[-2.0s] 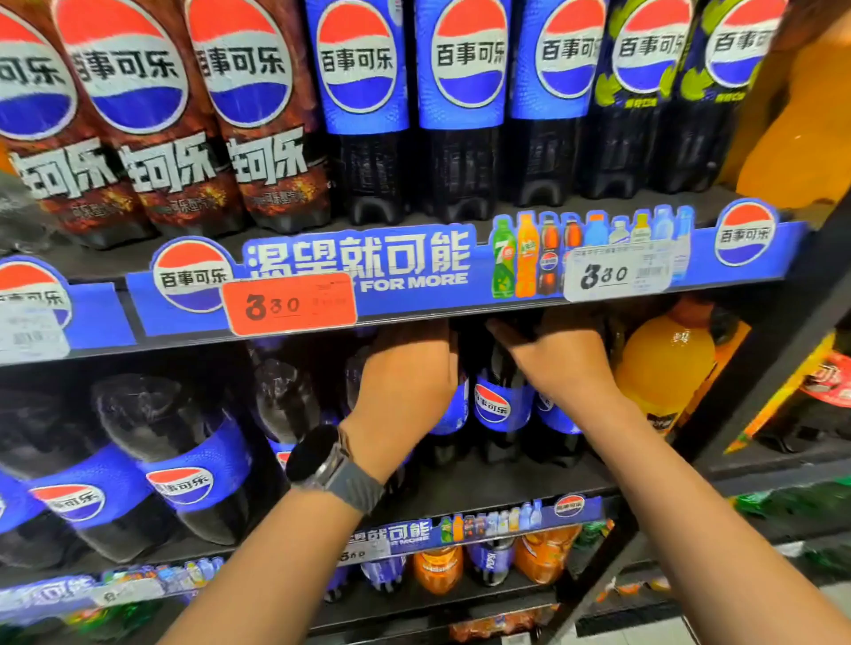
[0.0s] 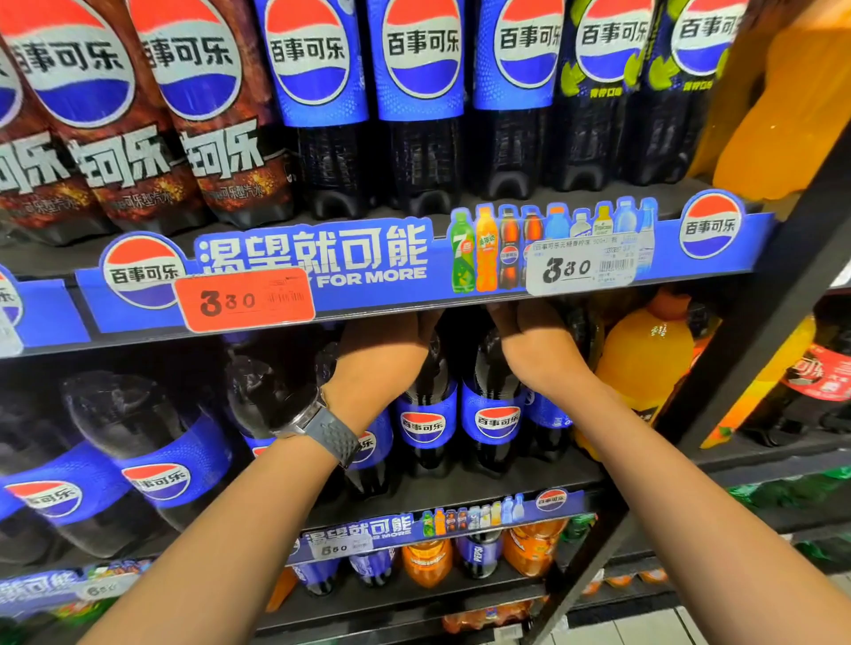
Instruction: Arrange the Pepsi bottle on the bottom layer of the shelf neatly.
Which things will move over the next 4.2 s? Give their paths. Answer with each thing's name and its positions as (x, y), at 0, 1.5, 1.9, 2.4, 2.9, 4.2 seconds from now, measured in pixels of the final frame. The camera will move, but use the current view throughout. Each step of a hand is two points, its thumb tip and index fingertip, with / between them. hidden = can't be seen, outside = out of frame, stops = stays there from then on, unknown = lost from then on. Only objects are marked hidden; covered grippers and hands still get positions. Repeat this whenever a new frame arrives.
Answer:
slim Pepsi bottle with blue label: (427, 406) (437, 447) (440, 450) (441, 450) (435, 442) (435, 442)
slim Pepsi bottle with blue label: (548, 412) (560, 390) (560, 392) (560, 393) (566, 402) hidden
left hand: (436, 305)/(416, 284) (535, 357)/(513, 291) (534, 358)/(517, 282) (534, 359)/(517, 285) (531, 360)/(517, 281) outside
right hand: (493, 313)/(498, 318) (571, 296)/(576, 272) (559, 312)/(570, 309) (545, 320)/(568, 317) (544, 313)/(571, 327) outside

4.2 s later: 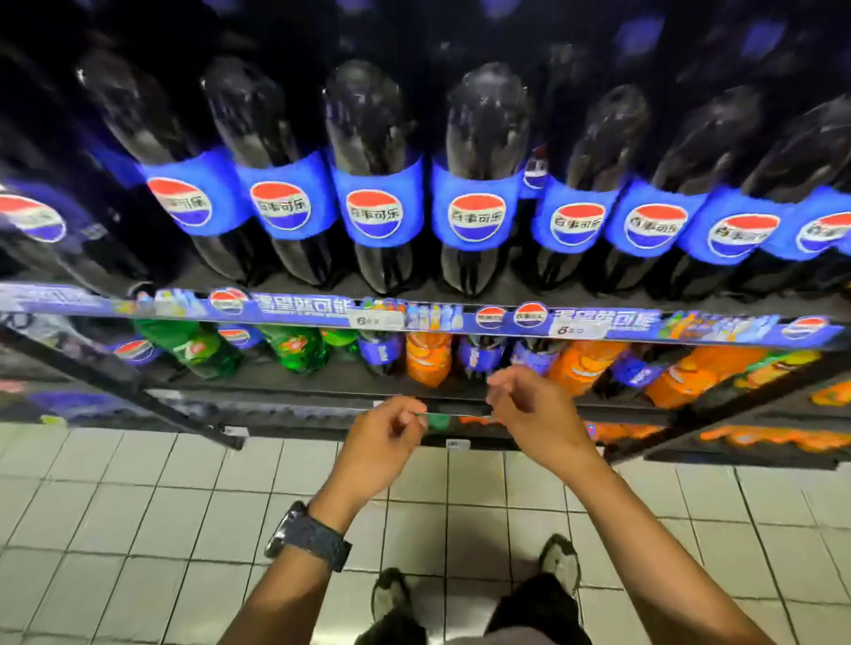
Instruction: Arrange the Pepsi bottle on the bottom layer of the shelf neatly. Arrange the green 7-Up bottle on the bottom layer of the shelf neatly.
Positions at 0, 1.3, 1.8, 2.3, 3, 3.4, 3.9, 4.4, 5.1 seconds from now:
large Pepsi bottle with blue label: (133, 350) (133, 350) (133, 350) (125, 332) (122, 336) (118, 347) stops
green 7-Up bottle: (193, 346) (193, 346) (193, 346) (187, 324) (179, 330) stops
large Pepsi bottle with blue label: (241, 339) (241, 339) (241, 339) (241, 339) (241, 339) (241, 339) (233, 323) (236, 319) (223, 339)
green 7-Up bottle: (295, 347) (295, 347) (295, 347) (295, 347) (295, 347) (295, 347) (286, 328) stops
left hand: (417, 422)/(428, 415) (81, 429)/(86, 424) (155, 390)/(121, 371) (180, 364)/(117, 358) (171, 366)/(108, 356) (217, 389)/(198, 366) (268, 356)/(212, 334) (268, 355)/(212, 330) (239, 369)/(204, 347)
right hand: (497, 391)/(487, 389) (146, 433)/(137, 440) (182, 387)/(216, 356) (194, 379)/(223, 348) (176, 381)/(209, 353) (256, 381)/(278, 367) (276, 371)/(312, 350) (274, 366)/(307, 346) (284, 363)/(309, 343)

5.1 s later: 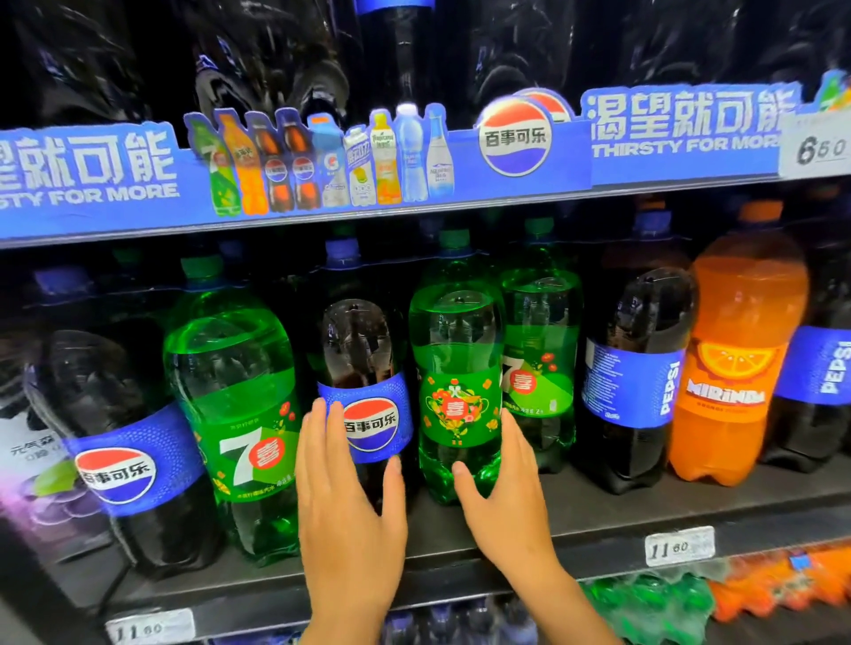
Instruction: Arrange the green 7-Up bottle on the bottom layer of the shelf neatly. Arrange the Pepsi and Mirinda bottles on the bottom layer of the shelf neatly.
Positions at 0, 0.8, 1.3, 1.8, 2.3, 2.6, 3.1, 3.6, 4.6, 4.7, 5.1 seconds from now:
green 7-Up bottle: (457, 376) (461, 379) (458, 403) (443, 382) (471, 397) stops
green 7-Up bottle: (540, 359) (540, 359) (540, 359) (540, 359) (540, 359) (540, 359) (540, 359) (553, 371) (546, 362) stops
left hand: (397, 458)/(334, 400) (460, 523)/(469, 462) (501, 557)/(485, 493) (492, 544)/(472, 483) (492, 555)/(477, 493) (496, 561)/(476, 499) (526, 503)/(519, 459) (568, 243)/(543, 192) (590, 252)/(550, 197) (593, 255)/(549, 200) (585, 253)/(558, 197)
right hand: (456, 463)/(504, 406) (501, 314)/(517, 272) (402, 309)/(496, 232) (426, 324)/(477, 258) (535, 497)/(543, 450) (546, 556)/(561, 503) (544, 551)/(554, 512) (683, 280)/(709, 208) (607, 306)/(630, 207) (605, 300)/(638, 209) (625, 298)/(628, 200)

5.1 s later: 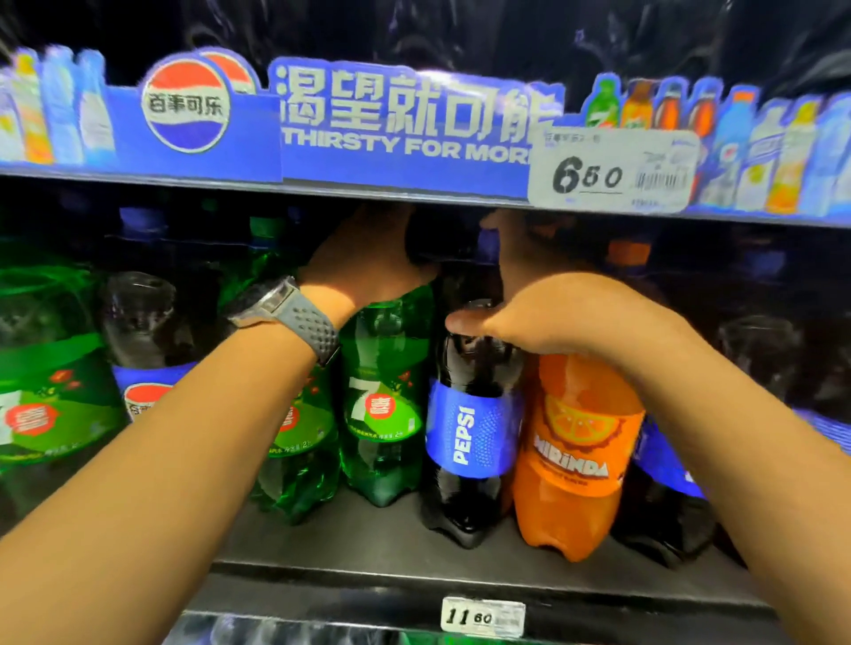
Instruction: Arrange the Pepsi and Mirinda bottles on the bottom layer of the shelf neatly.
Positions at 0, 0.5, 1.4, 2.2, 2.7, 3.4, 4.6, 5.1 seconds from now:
green 7-Up bottle: (386, 383) (386, 382) (385, 385) (387, 366) stops
large Pepsi bottle with blue label: (472, 402) (474, 403) (477, 409) (684, 452) stops
orange Mirinda bottle: (580, 426) (580, 426) (580, 426) (601, 446) (610, 412) (623, 448) (648, 415) (686, 426)
large Pepsi bottle with blue label: (678, 465) (678, 465) (678, 465) (713, 424) (715, 420) (721, 425) (742, 431) (750, 427)
left hand: (443, 267)/(430, 199) (435, 267)/(419, 214) (427, 265)/(403, 212) (752, 327)/(657, 224) (677, 328)/(656, 227) (689, 310)/(628, 224) (671, 316)/(642, 219) (658, 312)/(636, 225)
right hand: (446, 324)/(486, 213) (429, 311)/(481, 206) (437, 327)/(485, 207) (725, 332)/(779, 232) (708, 333)/(789, 242) (734, 321)/(781, 249) (750, 325)/(801, 231) (720, 333)/(786, 229)

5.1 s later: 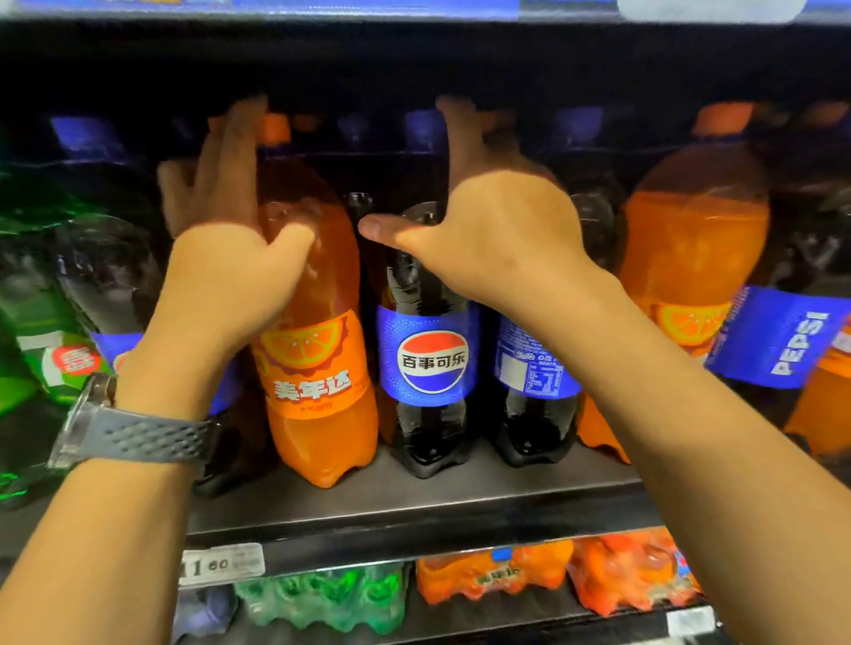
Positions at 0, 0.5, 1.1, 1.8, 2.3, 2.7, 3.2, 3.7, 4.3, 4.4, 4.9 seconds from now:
orange Mirinda bottle: (312, 332) (360, 305) stops
large Pepsi bottle with blue label: (427, 326) (622, 260) stops
large Pepsi bottle with blue label: (536, 352) (536, 352) (585, 335) (578, 322) (586, 338) (596, 317) (622, 336) (625, 329) (642, 320) (648, 320) (677, 291)
orange Mirinda bottle: (685, 273) (685, 273) (674, 308) (678, 317) (681, 316) (681, 314) (692, 312) (694, 316) (706, 305) (708, 307) (775, 294)
left hand: (302, 205)/(250, 94) (206, 399)/(170, 334) (673, 185)/(606, 82) (638, 190)/(587, 104) (638, 184)/(565, 109) (628, 188)/(596, 99) (641, 179)/(557, 99) (632, 184)/(563, 89) (652, 188)/(585, 96) (647, 187)/(588, 94) (638, 188)/(571, 85)
right hand: (368, 222)/(442, 88) (687, 162)/(714, 118) (685, 188)/(734, 71) (659, 193)/(711, 92) (688, 190)/(715, 78) (663, 183)/(718, 82) (689, 197)/(721, 79) (667, 194)/(721, 79) (711, 195)/(722, 77) (703, 196)/(723, 75) (810, 207)/(847, 102)

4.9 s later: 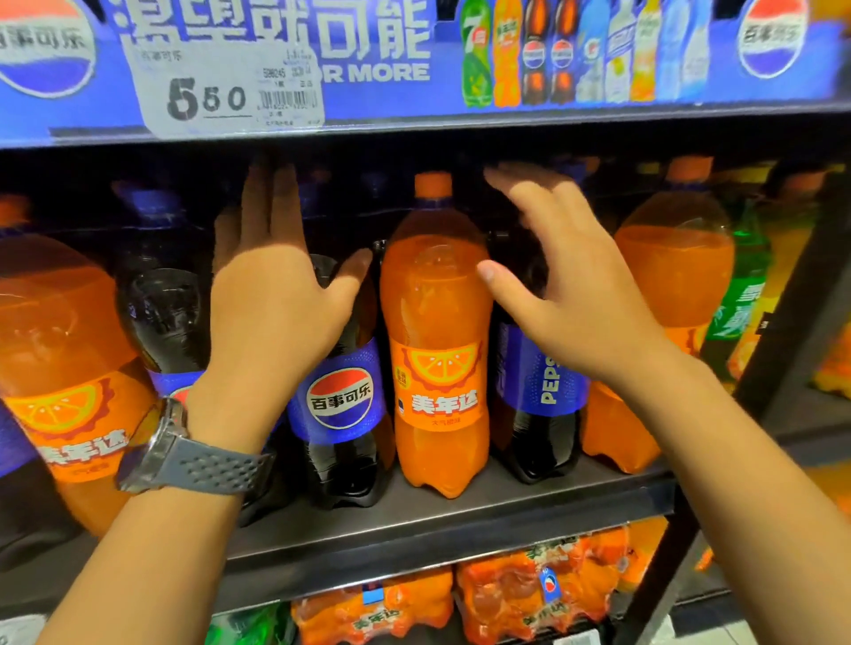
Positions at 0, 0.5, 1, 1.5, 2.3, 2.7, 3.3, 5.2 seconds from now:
large Pepsi bottle with blue label: (539, 366) (564, 354) (565, 354) (563, 351) (551, 354) (547, 353) (543, 364) (428, 388)
orange Mirinda bottle: (665, 306) (661, 325) (654, 327) (650, 333) (641, 334) (638, 331) (637, 335) (474, 394)
left hand: (360, 248)/(281, 163) (647, 238)/(572, 177) (633, 256)/(588, 151) (626, 257)/(591, 154) (596, 256)/(587, 148) (610, 269)/(595, 155) (618, 234)/(570, 202) unknown
right hand: (485, 262)/(496, 174) (692, 309)/(746, 241) (634, 239)/(673, 193) (632, 230)/(669, 196) (636, 227)/(664, 204) (635, 225)/(672, 195) (634, 230)/(676, 237) unknown

